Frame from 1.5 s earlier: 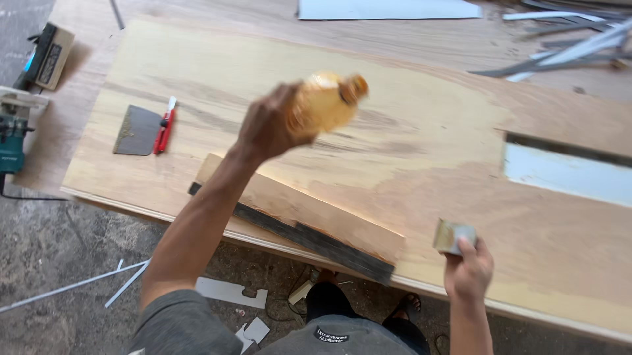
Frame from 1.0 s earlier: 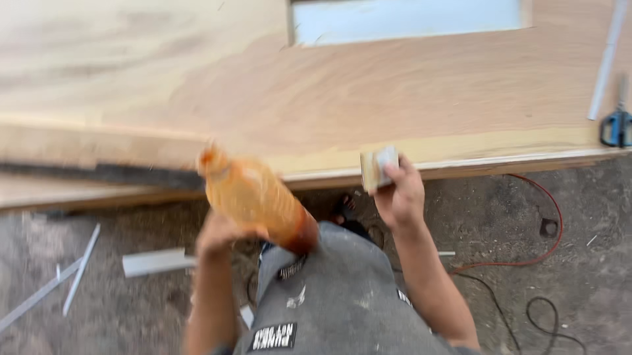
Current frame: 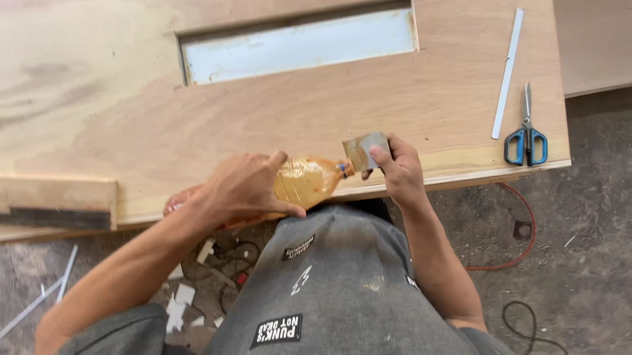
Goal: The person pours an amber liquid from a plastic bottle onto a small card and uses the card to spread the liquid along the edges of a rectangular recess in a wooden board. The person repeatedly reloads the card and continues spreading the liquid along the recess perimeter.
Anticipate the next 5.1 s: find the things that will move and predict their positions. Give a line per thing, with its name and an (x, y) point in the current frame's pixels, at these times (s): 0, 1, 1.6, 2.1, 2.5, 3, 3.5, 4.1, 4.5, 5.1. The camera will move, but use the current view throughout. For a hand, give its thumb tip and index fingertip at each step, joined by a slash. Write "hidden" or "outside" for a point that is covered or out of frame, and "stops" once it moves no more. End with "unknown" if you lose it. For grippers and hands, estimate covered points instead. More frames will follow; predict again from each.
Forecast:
plastic bottle of amber liquid: (262, 190) (325, 177) (322, 176) (317, 179) (317, 175) (321, 168) (345, 170) (330, 200) (285, 209) (236, 225)
small white spreader card: (366, 152) (390, 135) (390, 135) (388, 136) (388, 137) (390, 136) (407, 131) (390, 162) (341, 179) (278, 196)
left hand: (308, 218)/(283, 168) (379, 183)/(332, 149) (372, 184)/(330, 151) (364, 188)/(327, 154) (361, 181)/(324, 148) (358, 181)/(327, 142) (357, 199)/(337, 145) (342, 229)/(316, 179) (297, 238)/(269, 190) (258, 253)/(217, 195)
right hand: (374, 150)/(369, 148) (393, 131)/(391, 132) (394, 132)/(391, 132) (392, 133)/(389, 133) (391, 135)/(389, 135) (393, 134)/(389, 133) (412, 127)/(407, 126) (393, 157)/(389, 159) (341, 175)/(337, 174) (284, 192)/(276, 184)

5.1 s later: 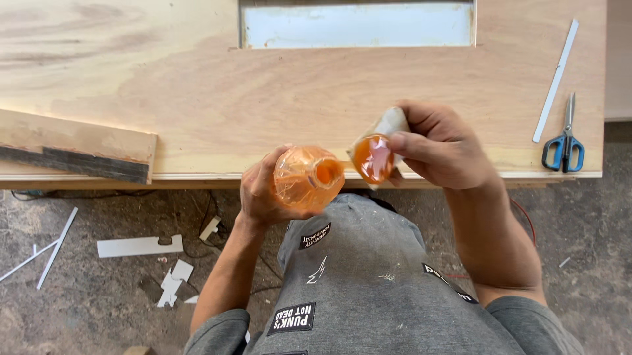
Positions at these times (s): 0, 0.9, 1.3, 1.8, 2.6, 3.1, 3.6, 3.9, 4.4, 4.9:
plastic bottle of amber liquid: (304, 180) (316, 167) (328, 158) (325, 121) (329, 111) (329, 116) (328, 117) (324, 121) (315, 118) (332, 113)
small white spreader card: (379, 146) (367, 88) (361, 85) (367, 51) (361, 69) (346, 77) (352, 90) (370, 86) (373, 109) (365, 77)
left hand: (322, 210)/(290, 148) (341, 201)/(314, 130) (346, 199)/(324, 123) (343, 175)/(324, 101) (347, 173)/(330, 96) (344, 173)/(327, 101) (342, 174)/(331, 105) (338, 182)/(327, 107) (333, 185)/(327, 105) (343, 177)/(331, 104)
right hand: (390, 140)/(377, 135) (381, 88)/(390, 80) (373, 85)/(386, 76) (379, 52)/(377, 32) (388, 59)/(372, 50) (361, 69)/(356, 71) (380, 72)/(353, 80) (376, 76)/(366, 83) (393, 102)/(374, 94) (399, 63)/(378, 65)

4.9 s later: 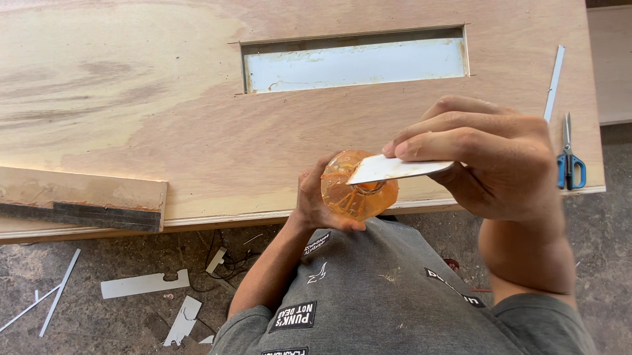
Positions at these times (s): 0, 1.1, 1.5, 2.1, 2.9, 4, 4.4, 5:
plastic bottle of amber liquid: (357, 185) (369, 184) (367, 183) (251, 137) (196, 154) (195, 185) stops
small white spreader card: (397, 169) (358, 191) (399, 156) (447, 137) (488, 35) (455, 57) (454, 62) (456, 51)
left hand: (362, 228)/(344, 156) (370, 226)/(356, 153) (363, 225)/(348, 155) (271, 156)/(227, 124) (236, 154)/(197, 138) (441, 75)/(430, 72) (443, 80)/(430, 70) (442, 87)/(429, 70)
right hand: (431, 160)/(407, 156) (401, 186)/(368, 176) (422, 155)/(406, 137) (451, 111)/(432, 100) (496, 26)/(492, 25) (456, 54)/(450, 52) (455, 58)/(454, 58) (457, 44)/(455, 47)

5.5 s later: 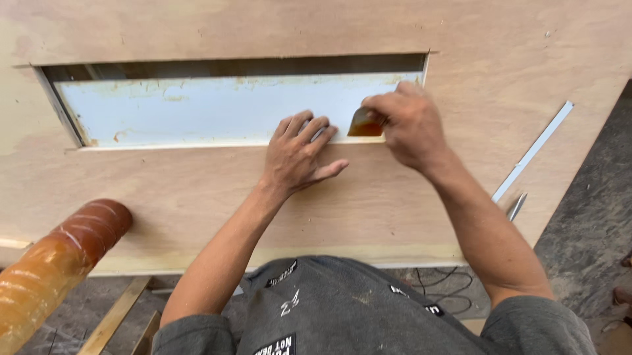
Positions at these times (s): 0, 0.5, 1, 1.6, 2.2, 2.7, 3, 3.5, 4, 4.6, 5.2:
small white spreader card: (366, 122) (338, 128) (308, 141) (320, 143) (319, 156) (319, 137) (321, 132) (306, 123) (293, 131) (268, 136) (239, 129)
left hand: (348, 161)/(333, 131) (286, 157)/(271, 129) (233, 147)/(221, 120) (228, 142)/(219, 122) (228, 141)/(219, 123) (228, 141)/(219, 121) (227, 140)/(219, 122) (226, 141)/(217, 121) (225, 136)/(218, 121) (218, 136)/(215, 121) (198, 148)/(200, 129)
right hand: (368, 110)/(363, 111) (342, 115)/(338, 119) (315, 136)/(316, 139) (320, 160)/(316, 157) (322, 168)/(319, 167) (327, 132)/(323, 131) (324, 123)/(323, 125) (308, 115)/(300, 109) (296, 120)/(293, 119) (268, 122)/(262, 120) (238, 122)/(231, 121)

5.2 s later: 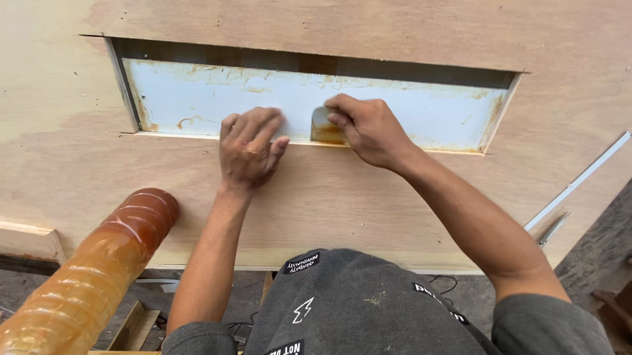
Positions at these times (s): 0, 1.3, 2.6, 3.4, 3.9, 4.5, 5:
small white spreader card: (329, 126) (251, 119) (168, 110) (137, 112) (277, 56) (491, 128) (472, 137)
left hand: (289, 143)/(282, 122) (227, 154)/(215, 123) (224, 202)/(204, 171) (217, 202)/(206, 176) (218, 196)/(212, 173) (400, 95)/(404, 95) (400, 99)/(406, 94)
right hand: (330, 119)/(322, 117) (253, 112)/(248, 111) (171, 104)/(169, 102) (139, 105)/(135, 103) (291, 52)/(284, 43) (515, 120)/(513, 115) (493, 128)/(486, 126)

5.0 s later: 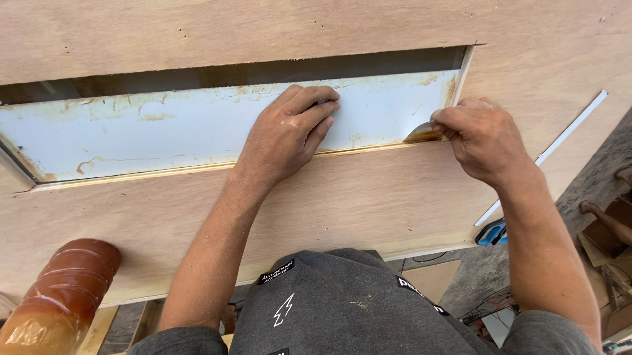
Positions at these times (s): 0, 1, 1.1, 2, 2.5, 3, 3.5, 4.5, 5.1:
plastic bottle of amber liquid: (57, 306) (57, 306) (57, 306) (57, 306) outside outside outside stops
small white spreader card: (424, 133) (298, 143) (297, 148) (116, 175) (47, 175) (27, 177) (25, 151) outside (57, 191)
left hand: (327, 116)/(335, 108) (194, 148)/(183, 121) (196, 153)/(185, 122) (150, 299)/(138, 290) (12, 277)/outside outside outside outside outside
right hand: (445, 120)/(436, 120) (303, 131)/(306, 141) (303, 131)/(308, 143) (124, 153)/(121, 161) (46, 164)/(36, 160) (28, 173)/(15, 160) (27, 146)/(20, 140) (12, 179)/(12, 180) (72, 221)/(55, 208)

